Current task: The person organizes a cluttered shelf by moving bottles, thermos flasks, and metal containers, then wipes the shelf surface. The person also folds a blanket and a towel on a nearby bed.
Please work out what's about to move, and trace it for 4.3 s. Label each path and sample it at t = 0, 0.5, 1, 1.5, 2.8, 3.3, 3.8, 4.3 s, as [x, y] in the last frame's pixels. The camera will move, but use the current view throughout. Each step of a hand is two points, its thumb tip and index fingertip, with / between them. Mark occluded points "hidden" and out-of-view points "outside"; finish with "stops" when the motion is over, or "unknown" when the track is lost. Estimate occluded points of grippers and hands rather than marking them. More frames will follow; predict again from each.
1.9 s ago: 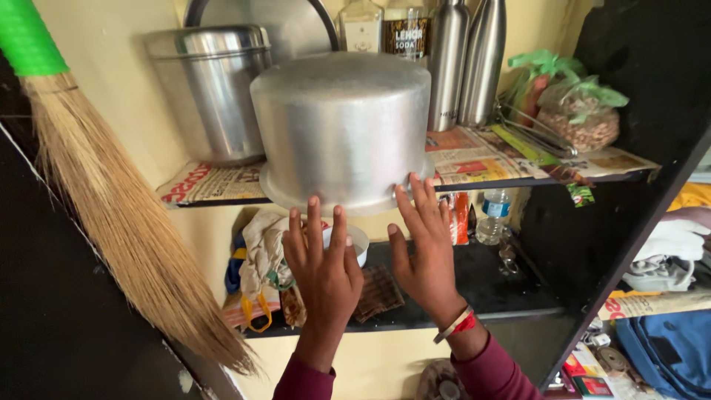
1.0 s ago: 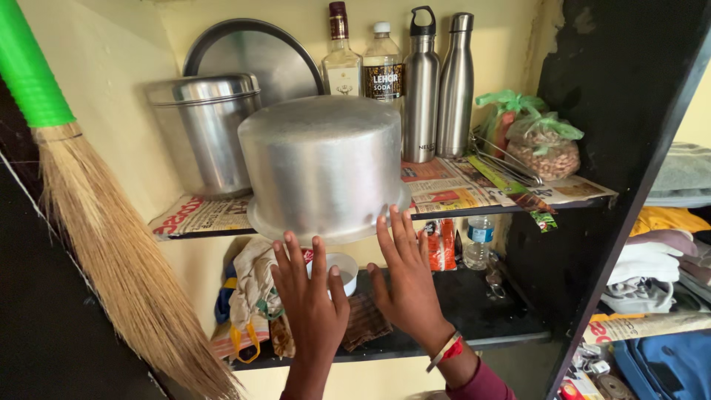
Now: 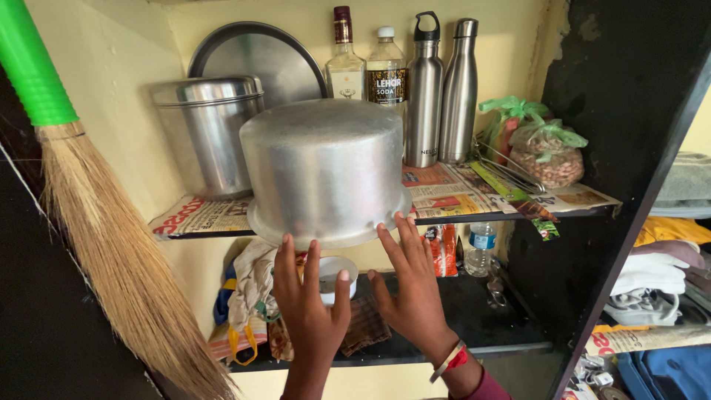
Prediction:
lidded steel canister: [212, 138] [212, 138] [213, 137] [205, 124] [177, 95] [184, 85] [156, 100] [549, 174]
left hand: [341, 274]/[313, 242] [228, 185]/[180, 169] [242, 173]/[158, 147] [247, 177]/[149, 142] [228, 155]/[111, 176] [259, 170]/[117, 190] [327, 232]/outside [499, 271]/[430, 180]
right hand: [374, 275]/[380, 226] [332, 203]/[337, 163] [200, 59]/[245, 68] [204, 82]/[228, 97] [256, 119]/[199, 15] [305, 110]/outside [353, 257]/[312, 110] [569, 257]/[520, 188]

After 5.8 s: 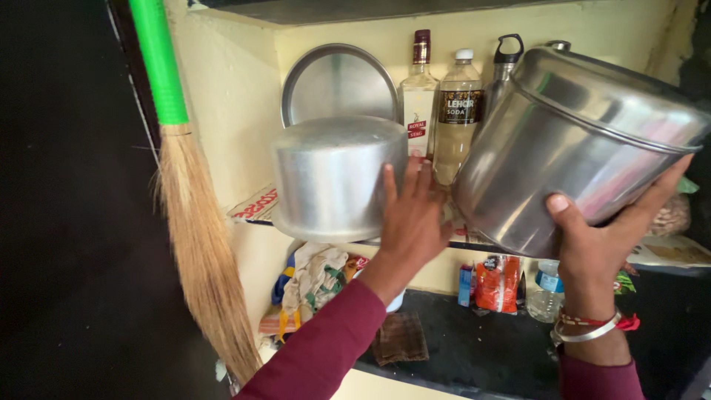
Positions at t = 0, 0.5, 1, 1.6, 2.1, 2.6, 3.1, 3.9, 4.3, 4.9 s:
large aluminium pot: [340, 180] [339, 178] [335, 176] [312, 171] stops
lidded steel canister: [578, 153] [559, 150] [538, 155] [502, 157] [476, 154] [459, 152] [448, 149] [437, 149] [429, 148] [427, 148]
left hand: [450, 224]/[439, 191] [446, 227]/[433, 180] [439, 230]/[432, 188] [367, 199]/[387, 182] [359, 202]/[380, 174] [376, 190]/[384, 161] [416, 179]/[399, 141] [419, 175]/[386, 143] [408, 171]/[380, 143] [426, 179]/[378, 146]
right hand: [551, 207]/[674, 169] [531, 197]/[647, 166] [507, 191]/[621, 158] [476, 177]/[590, 136] [450, 178]/[547, 126] [432, 187]/[526, 128] [425, 185]/[505, 133] [429, 189]/[482, 136] [427, 193]/[465, 140] [428, 195]/[459, 148]

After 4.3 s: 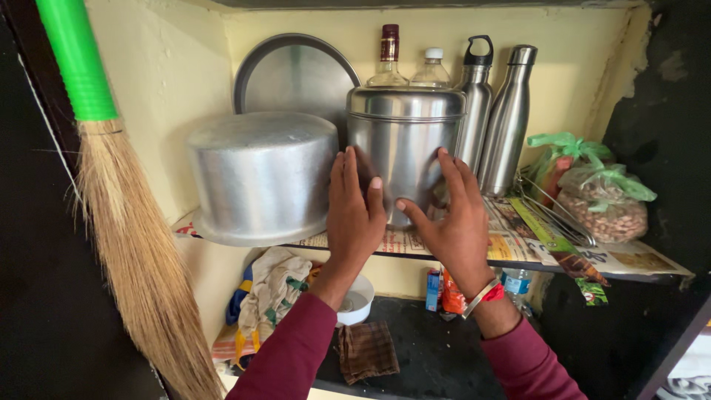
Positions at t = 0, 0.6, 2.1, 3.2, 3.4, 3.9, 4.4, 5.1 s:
left hand: [379, 180]/[348, 147] [400, 189]/[346, 150] [530, 255]/[512, 202] outside outside outside outside unknown
right hand: [401, 204]/[442, 148] [401, 206]/[436, 155] [568, 255]/[583, 234] outside outside outside unknown

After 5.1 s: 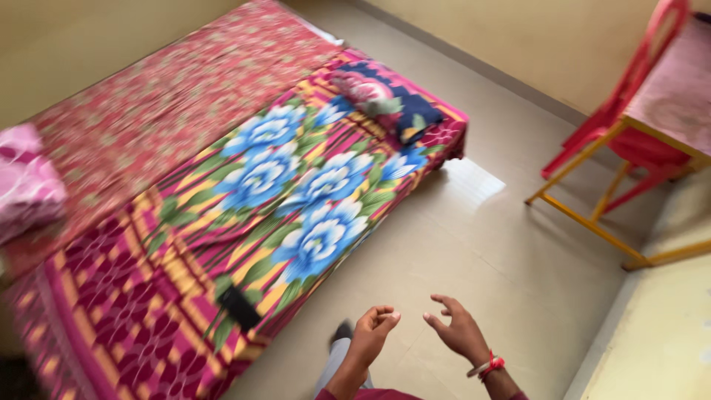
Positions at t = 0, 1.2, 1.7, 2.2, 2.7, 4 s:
folded navy floral blanket: [386, 102] [386, 102] [386, 102] [386, 102] [386, 102] [388, 86]
left hand: [396, 315]/[393, 312] [516, 80]/[506, 86] [509, 65]/[504, 73] [446, 71]/[446, 82] [420, 101]/[417, 123] [420, 116]/[424, 123]
right hand: [425, 316]/[433, 297] [552, 84]/[561, 74] [532, 39]/[532, 31] [491, 4]/[481, 3] [410, 35]/[398, 36] [363, 57]/[356, 60]

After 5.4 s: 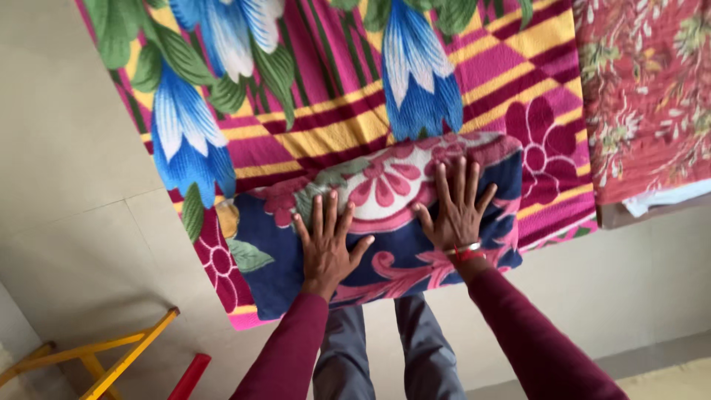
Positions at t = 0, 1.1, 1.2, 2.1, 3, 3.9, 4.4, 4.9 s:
left hand: [369, 244]/[349, 206] [390, 248]/[349, 208] [392, 247]/[351, 210] [440, 283]/[443, 239] outside outside outside outside
right hand: [412, 207]/[442, 166] [466, 206]/[512, 173] [464, 204]/[511, 173] [475, 280]/[529, 241] outside outside outside outside

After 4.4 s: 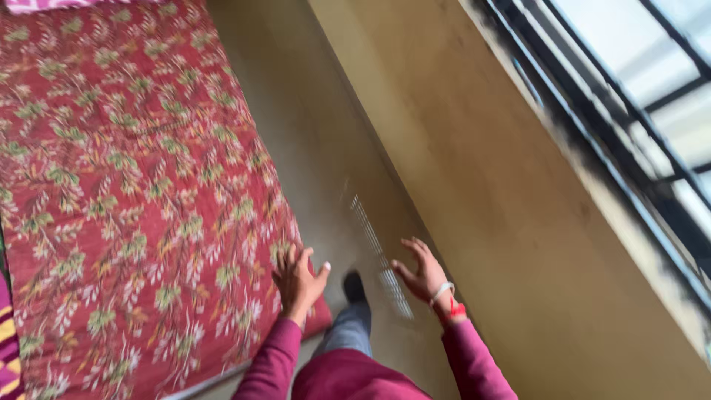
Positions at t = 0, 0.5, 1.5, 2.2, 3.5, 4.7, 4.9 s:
folded pink circle-pattern blanket: [61, 3] [61, 3] [61, 3] outside [94, 32] outside outside
left hand: [328, 270]/[309, 253] [308, 125]/[288, 117] outside outside/[114, 0] [145, 53]/[140, 75] outside outside/[111, 5]
right hand: [392, 268]/[403, 244] [363, 122]/[366, 106] outside outside outside outside outside

